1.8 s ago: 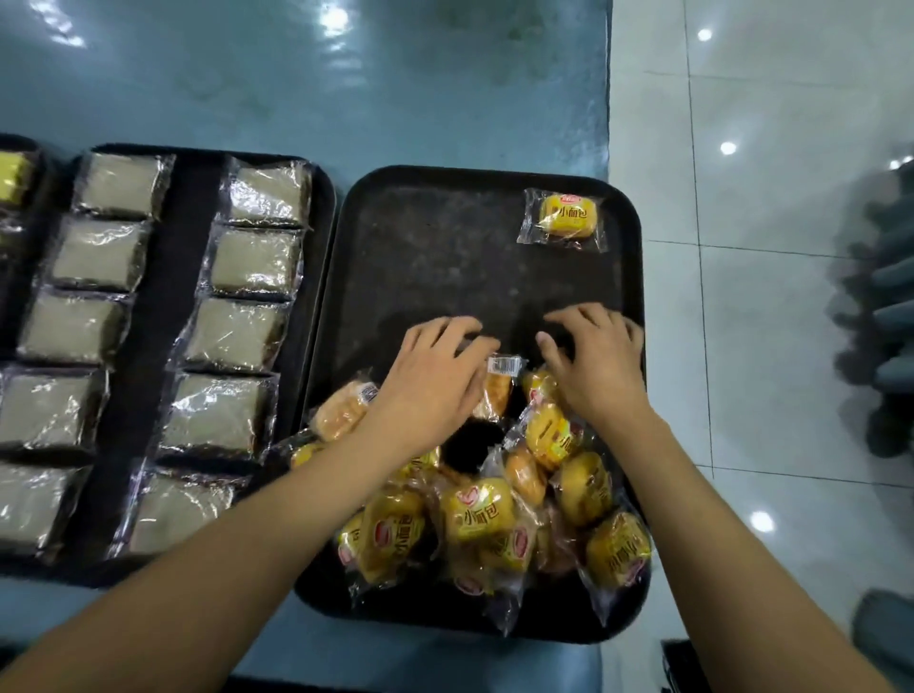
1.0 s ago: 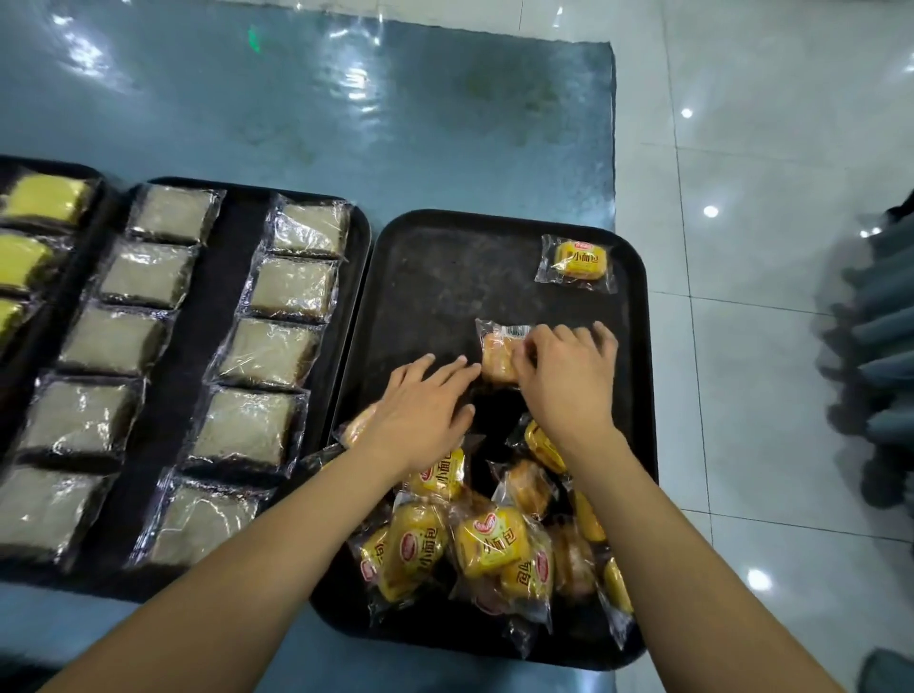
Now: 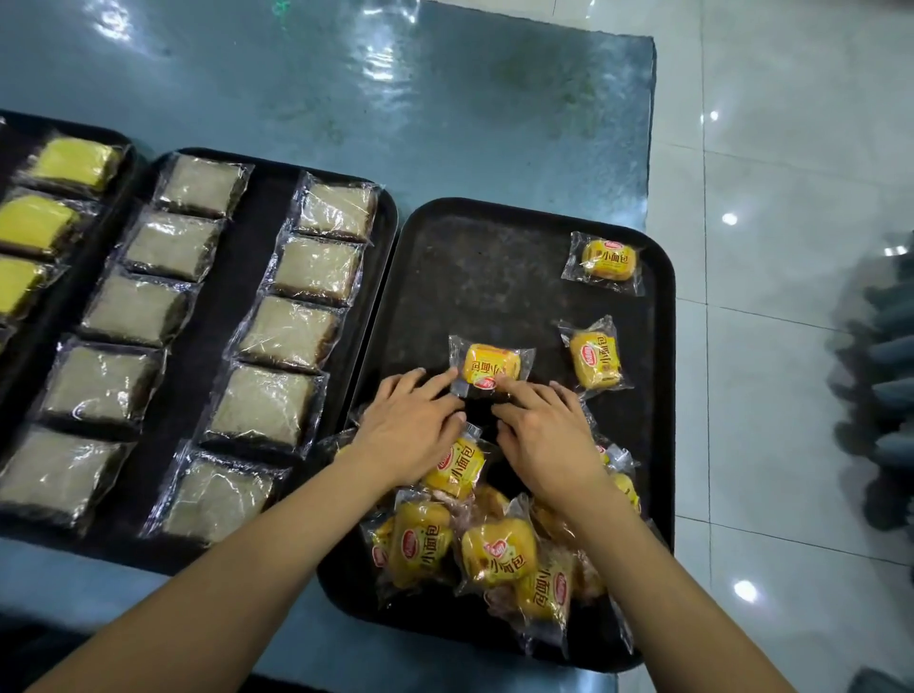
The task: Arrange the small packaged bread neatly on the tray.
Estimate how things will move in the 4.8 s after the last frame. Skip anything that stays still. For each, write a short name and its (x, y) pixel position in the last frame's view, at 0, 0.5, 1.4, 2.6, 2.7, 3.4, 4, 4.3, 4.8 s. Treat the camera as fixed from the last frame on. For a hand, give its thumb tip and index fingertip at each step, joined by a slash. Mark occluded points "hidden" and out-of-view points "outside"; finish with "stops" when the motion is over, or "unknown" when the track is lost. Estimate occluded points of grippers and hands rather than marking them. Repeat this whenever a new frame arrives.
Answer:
small yellow packaged bread: (491, 366) (484, 363) (486, 323) (530, 243) stops
small yellow packaged bread: (596, 359) (596, 359) (596, 359) (611, 348) (610, 350) (575, 335) (432, 275) (442, 234) (449, 232)
left hand: (465, 411)/(465, 399) (483, 407)/(476, 389) (478, 382)/(473, 334) (557, 385)/(585, 340) (554, 385)/(581, 339) (534, 394)/(547, 352) (424, 337)/(414, 301) (430, 292)/(423, 245) (422, 299)/(428, 260)
right hand: (501, 423)/(495, 414) (509, 365)/(505, 340) (491, 383)/(496, 329) (610, 392)/(613, 361) (607, 387)/(612, 357) (592, 383)/(589, 336) (439, 332)/(450, 281) (449, 287)/(458, 233) (455, 292)/(456, 249)

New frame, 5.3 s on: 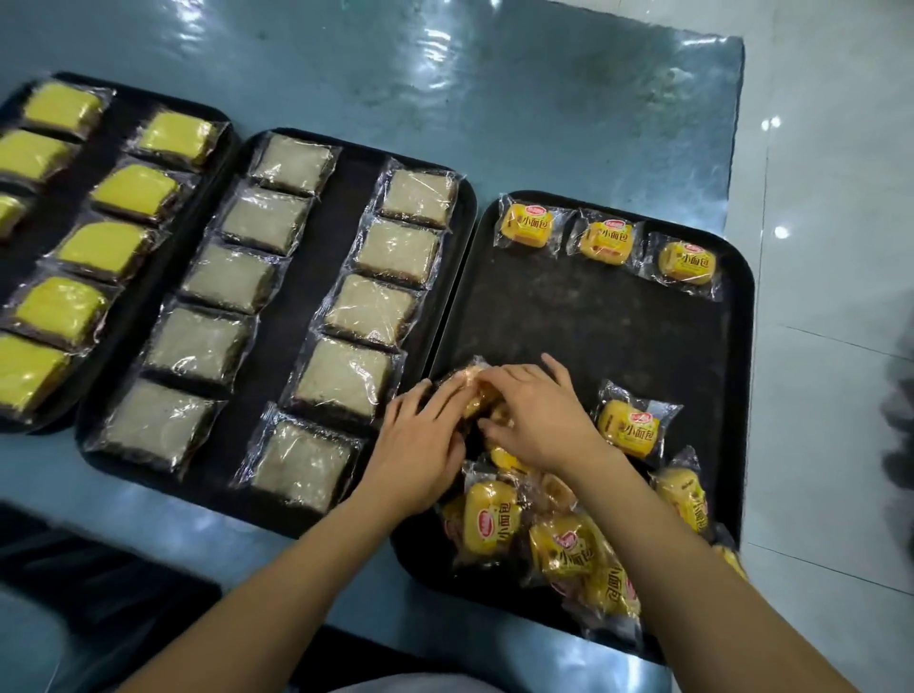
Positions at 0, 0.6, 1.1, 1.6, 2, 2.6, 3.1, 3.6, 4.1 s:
small yellow packaged bread: (474, 390) (504, 332) (514, 332) (505, 338) (520, 337) (640, 309) (682, 319) stops
small yellow packaged bread: (630, 426) (630, 426) (630, 426) (630, 426) (630, 426) (630, 426) (630, 426) (632, 427) (572, 343)
left hand: (458, 439)/(470, 382) (487, 392)/(498, 344) (491, 390)/(512, 337) (518, 405)/(537, 374) (503, 383)/(505, 334) (616, 356)/(627, 311) (636, 357)/(665, 316) (588, 453)/(607, 416) (552, 381)/(548, 338)
right hand: (480, 419)/(477, 377) (510, 341)/(525, 349) (547, 350)/(536, 320) (519, 331)/(488, 319) (542, 376)/(537, 340) (646, 347)/(662, 306) (689, 363)/(707, 316) (654, 462)/(657, 433) (569, 396)/(583, 346)

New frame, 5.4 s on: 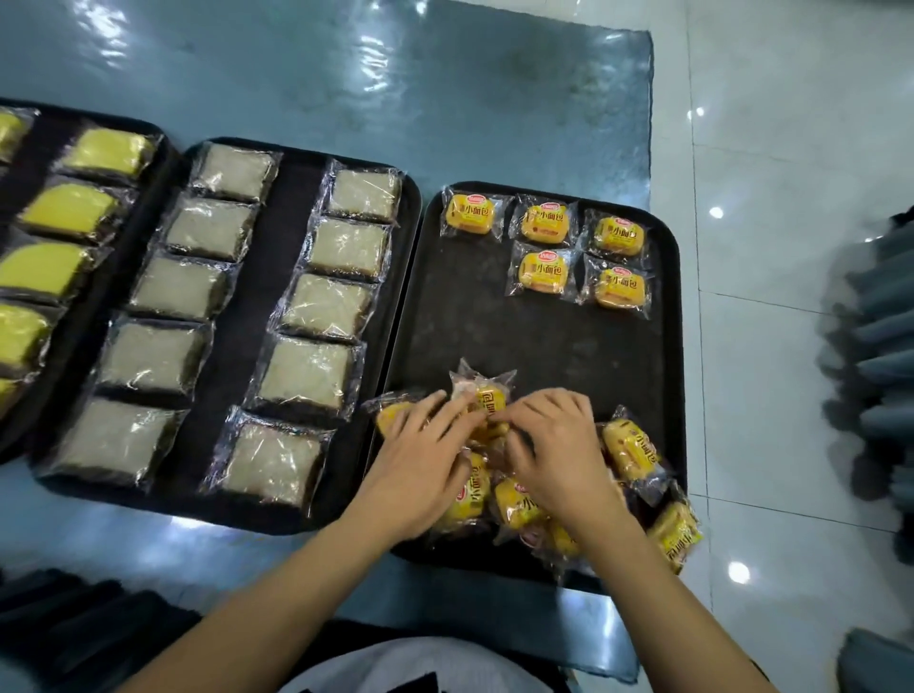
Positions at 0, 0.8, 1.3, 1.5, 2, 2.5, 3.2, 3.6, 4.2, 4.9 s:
small yellow packaged bread: (486, 402) (465, 348) (459, 322) (456, 322) (459, 287) (465, 261) stops
small yellow packaged bread: (468, 401) (468, 401) (468, 401) (468, 401) (468, 401) (468, 401) (467, 409) (465, 405) (536, 365) (539, 359)
left hand: (464, 454)/(479, 413) (458, 388)/(455, 346) (432, 344)/(461, 303) (416, 355)/(437, 308) (445, 337)/(434, 296) (447, 315)/(438, 266) (447, 420)/(456, 391) (445, 421)/(461, 384) (519, 399)/(527, 364) (514, 393)/(517, 357)
right hand: (511, 429)/(494, 420) (476, 385)/(480, 358) (499, 341)/(489, 327) (489, 355)/(473, 323) (468, 341)/(466, 292) (468, 317)/(470, 268) (495, 383)/(484, 372) (463, 431)/(471, 399) (539, 359)/(555, 351) (565, 377)/(560, 346)

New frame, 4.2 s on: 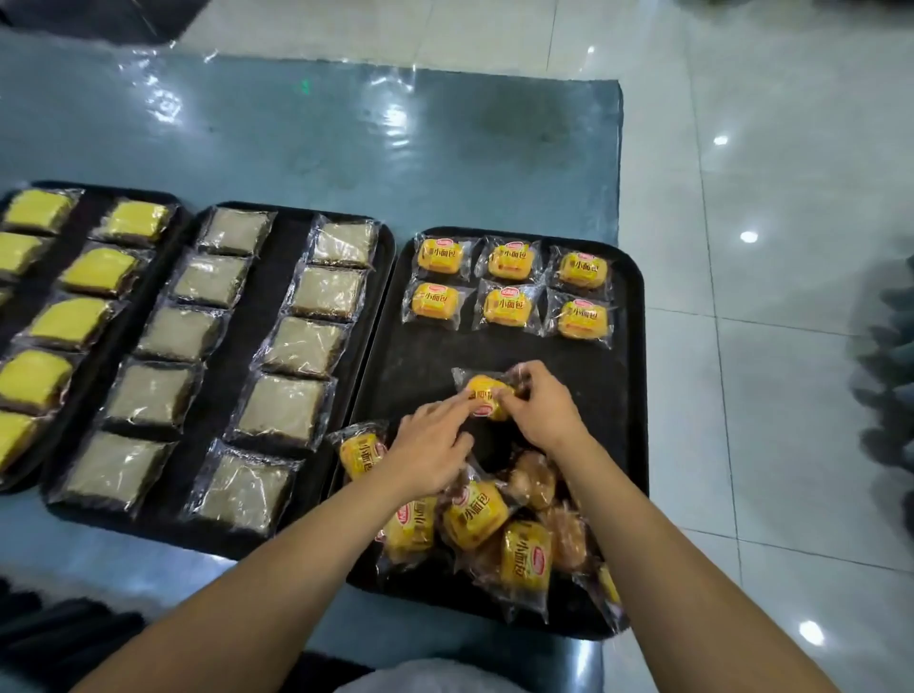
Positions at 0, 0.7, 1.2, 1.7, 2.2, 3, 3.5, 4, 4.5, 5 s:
small yellow packaged bread: (488, 396) (494, 390) (482, 394) (542, 376) (583, 372) stops
small yellow packaged bread: (476, 513) (476, 513) (476, 513) (476, 513) (476, 513) (480, 482) (480, 425) (477, 425) (503, 355) (502, 356)
left hand: (468, 429)/(480, 395) (467, 424)/(475, 389) (457, 395)/(461, 372) (518, 406)/(523, 378) (539, 399)/(552, 372) (448, 545)/(461, 501) (456, 466)/(457, 420) (467, 484)/(460, 432) (480, 411)/(483, 362) (430, 443)/(435, 388)
right hand: (495, 390)/(513, 382) (519, 408)/(517, 377) (511, 420)/(504, 402) (548, 414)/(549, 380) (585, 410)/(591, 370) (477, 497)/(475, 458) (490, 421)/(498, 412) (479, 470)/(489, 428) (492, 393)/(504, 347) (487, 405)/(495, 353)

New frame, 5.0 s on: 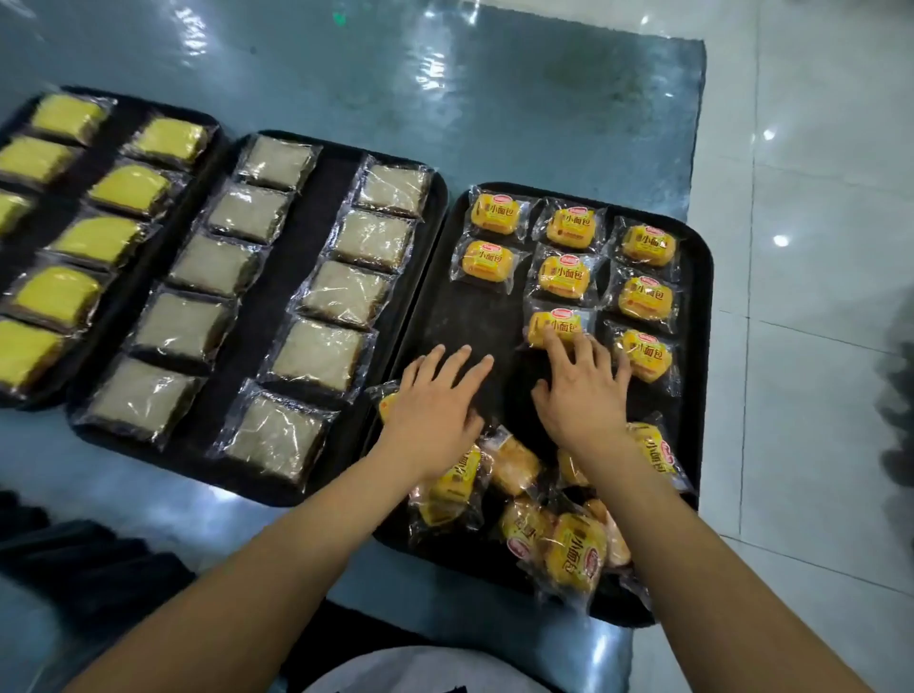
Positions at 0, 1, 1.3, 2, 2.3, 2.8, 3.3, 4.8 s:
small yellow packaged bread: (390, 406) (446, 346) (453, 337) (468, 317) stops
small yellow packaged bread: (454, 479) (454, 479) (454, 479) (454, 479) (449, 440) (453, 406) (462, 374) (459, 372)
small yellow packaged bread: (573, 467) (573, 467) (573, 467) (573, 467) (573, 467) (573, 467) (573, 467) (562, 440)
left hand: (477, 409)/(488, 352) (432, 382)/(440, 364) (455, 383)/(460, 350) (436, 378)/(445, 327) (428, 507)/(452, 473) (426, 458)/(417, 407) (444, 431)/(452, 380) (525, 501)/(540, 453)
right hand: (539, 376)/(553, 323) (450, 399)/(451, 373) (475, 381)/(486, 337) (488, 377)/(481, 332) (483, 434)/(468, 404) (453, 465)/(459, 421) (456, 448)/(463, 397) (572, 482)/(582, 445)

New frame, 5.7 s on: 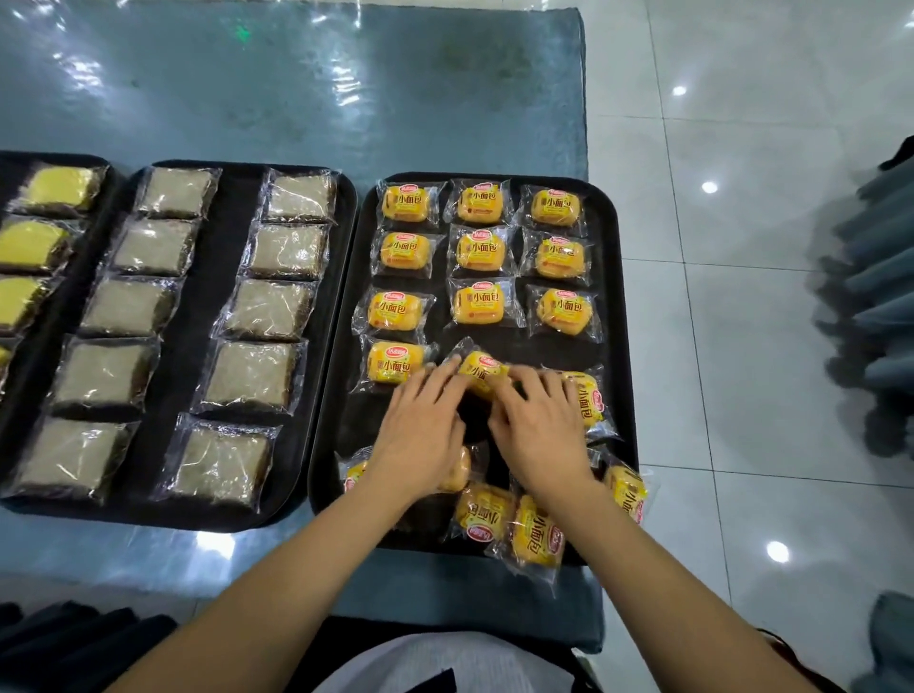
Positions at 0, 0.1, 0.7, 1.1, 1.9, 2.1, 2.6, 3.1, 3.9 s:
small yellow packaged bread: (357, 473) (357, 473) (357, 473) (357, 473) (357, 473) (349, 509) (343, 505) (352, 440) (358, 436)
small yellow packaged bread: (581, 400) (581, 400) (577, 399) (566, 379) stops
small yellow packaged bread: (456, 467) (456, 467) (456, 467) (456, 467) (415, 478) (418, 475) (425, 469) (449, 445) (461, 444)
left hand: (457, 414)/(471, 377) (465, 414)/(477, 370) (554, 405)/(589, 360) (554, 443)/(551, 379) (351, 560)/(353, 506) (344, 564)/(352, 509) (351, 510)/(375, 480) (373, 447)/(364, 415) (366, 458)/(362, 413)
right hand: (497, 410)/(496, 382) (485, 428)/(490, 395) (564, 422)/(594, 404) (597, 409)/(586, 373) (412, 491)/(406, 461) (387, 524)/(388, 471) (441, 496)/(432, 454) (462, 472)/(460, 433) (486, 423)/(487, 404)

